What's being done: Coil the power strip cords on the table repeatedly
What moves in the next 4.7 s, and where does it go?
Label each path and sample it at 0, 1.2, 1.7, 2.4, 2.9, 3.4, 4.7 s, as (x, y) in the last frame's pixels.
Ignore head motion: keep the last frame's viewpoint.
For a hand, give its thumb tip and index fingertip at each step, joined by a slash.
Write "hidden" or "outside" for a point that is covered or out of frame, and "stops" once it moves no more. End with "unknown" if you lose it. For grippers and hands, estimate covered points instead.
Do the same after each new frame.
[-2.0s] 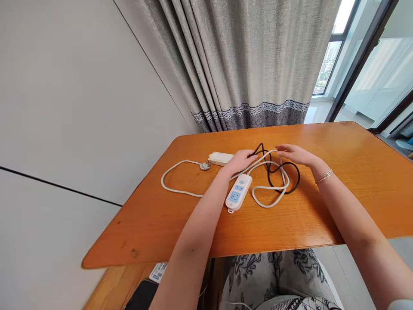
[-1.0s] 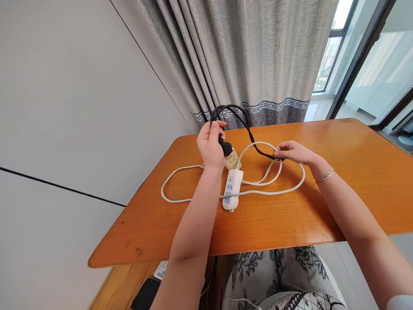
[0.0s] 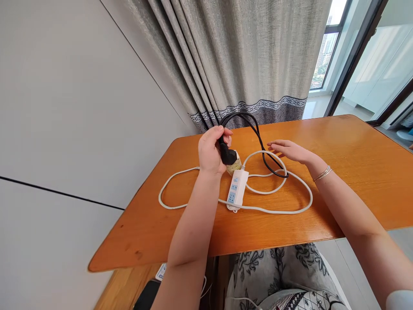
cream power strip with black cord: (234, 164) (240, 168) (242, 165) (243, 165) (238, 162) (235, 162) (223, 161)
left hand: (220, 118)/(226, 136) (253, 134)/(255, 142) (253, 136)/(254, 144) (259, 137)/(258, 147) (240, 128)/(244, 137) (224, 119)/(229, 128) (170, 117)/(186, 130)
right hand: (268, 149)/(264, 149) (259, 149)/(262, 133) (265, 140)/(269, 141) (276, 128)/(278, 122) (306, 112)/(303, 110) (296, 137)/(297, 132) (295, 141)/(295, 139)

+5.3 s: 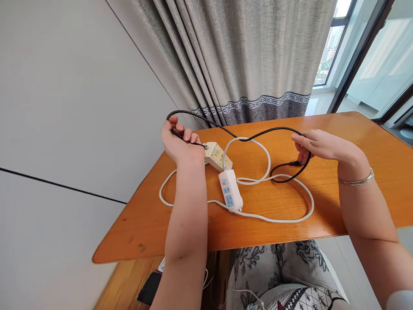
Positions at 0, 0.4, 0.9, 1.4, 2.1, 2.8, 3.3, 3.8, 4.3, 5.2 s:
cream power strip with black cord: (218, 158) (222, 157) (245, 167) (239, 159) (238, 161) (234, 158) (229, 158) (224, 161) stops
white power strip with blue sockets and white cord: (230, 190) (230, 190) (230, 190) (230, 190) (230, 190) (230, 190) (232, 194) (242, 184) stops
left hand: (161, 109)/(181, 126) (178, 110)/(188, 117) (273, 143)/(262, 139) (232, 114)/(229, 124) (230, 116)/(236, 126) (225, 109)/(230, 130) (207, 109)/(218, 127) (168, 103)/(194, 122) (173, 102)/(195, 125) (173, 109)/(196, 122)
right hand: (286, 136)/(301, 154) (293, 110)/(289, 133) (286, 119)/(274, 111) (264, 181)/(271, 182) (271, 128)/(274, 134) (268, 167)/(265, 172) (271, 156)/(266, 155) (279, 127)/(278, 134) (294, 116)/(275, 134) (272, 146)/(271, 140)

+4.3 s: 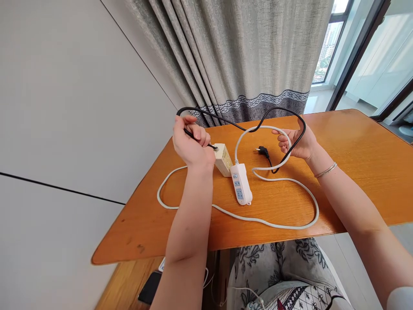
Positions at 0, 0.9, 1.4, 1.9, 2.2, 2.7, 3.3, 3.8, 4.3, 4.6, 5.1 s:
cream power strip with black cord: (223, 160) (223, 160) (222, 160) (222, 160) (220, 163) (219, 167) (233, 182) (269, 185) (266, 182) (266, 183) (248, 174)
white power strip with blue sockets and white cord: (241, 184) (240, 183) (239, 183) (242, 176) (236, 191) stops
left hand: (170, 101)/(194, 124) (170, 108)/(194, 121) (180, 106)/(199, 124) (168, 104)/(194, 124) (168, 106)/(189, 119) (138, 107)/(162, 112) (194, 110)/(223, 127) (267, 100)/(275, 123) (268, 116)/(267, 140) (263, 124)/(265, 138) (213, 106)/(214, 123)
right hand: (293, 114)/(274, 132) (271, 145)/(270, 139) (268, 147)/(267, 139) (278, 124)/(289, 110) (302, 115)/(306, 104) (285, 129)/(291, 132) (259, 177)/(250, 175) (271, 129)/(272, 103) (276, 120)/(272, 118) (274, 122)/(270, 120) (264, 149)/(255, 143)

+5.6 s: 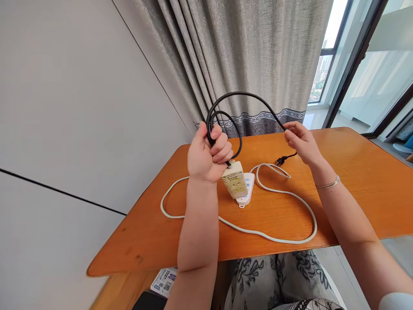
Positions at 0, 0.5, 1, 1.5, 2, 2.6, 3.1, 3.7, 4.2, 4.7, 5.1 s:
cream power strip with black cord: (235, 181) (245, 183) (249, 183) (251, 191) (253, 203) (254, 197) (254, 195) (255, 200) (265, 183) (250, 170) (256, 173)
left hand: (204, 118)/(209, 138) (220, 121)/(225, 141) (236, 124)/(233, 146) (254, 132)/(248, 160) (266, 139)/(259, 164) (271, 143)/(267, 154) (265, 135)/(268, 150) (270, 135)/(264, 156) (243, 118)/(246, 143) (210, 119)/(228, 133) (242, 127)/(247, 140)
right hand: (283, 131)/(281, 129) (281, 157)/(280, 163) (268, 176)/(264, 177) (261, 177)/(251, 169) (267, 153)/(259, 145) (270, 143)/(264, 146) (270, 139)/(271, 146) (266, 145)/(274, 160) (273, 132)/(263, 148) (274, 161)/(267, 144) (257, 170)/(255, 161)

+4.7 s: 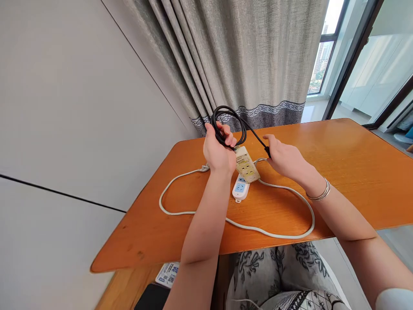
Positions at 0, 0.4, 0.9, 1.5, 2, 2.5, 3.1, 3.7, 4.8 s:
cream power strip with black cord: (247, 165) (251, 168) (254, 171) (256, 175) (255, 174) (255, 173) (255, 176) (256, 176) (251, 171)
left hand: (200, 112)/(220, 127) (235, 120)/(242, 134) (246, 128)/(248, 140) (267, 161)/(257, 134) (268, 141)/(254, 127) (238, 122)/(246, 135) (257, 137)/(253, 136) (261, 139)/(252, 129) (248, 141)/(242, 134)
right hand: (271, 155)/(264, 138) (252, 165)/(250, 155) (257, 151)/(253, 140) (263, 147)/(250, 142) (252, 143)/(237, 146) (270, 122)/(265, 121) (271, 118)/(265, 135) (274, 113)/(274, 135) (258, 141)/(258, 132)

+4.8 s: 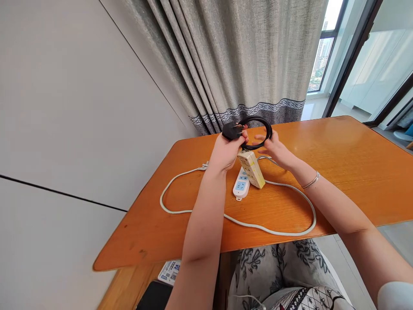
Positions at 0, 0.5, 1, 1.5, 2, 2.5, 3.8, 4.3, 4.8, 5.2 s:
cream power strip with black cord: (252, 169) (248, 161) (250, 158) (268, 141) (270, 139) (278, 128) hidden (327, 133) stops
left hand: (249, 139)/(242, 132) (239, 135)/(234, 130) (231, 137)/(230, 132) (250, 150)/(253, 144) (259, 141)/(260, 141) (260, 141)/(263, 132) (269, 150)/(269, 144) (269, 151)/(268, 146) (263, 149)/(262, 145) (255, 161)/(256, 163)
right hand: (259, 139)/(258, 130) (257, 177)/(256, 165) (263, 166)/(258, 156) (268, 128)/(276, 103) (262, 136)/(264, 131) (275, 120)/(274, 126) unknown

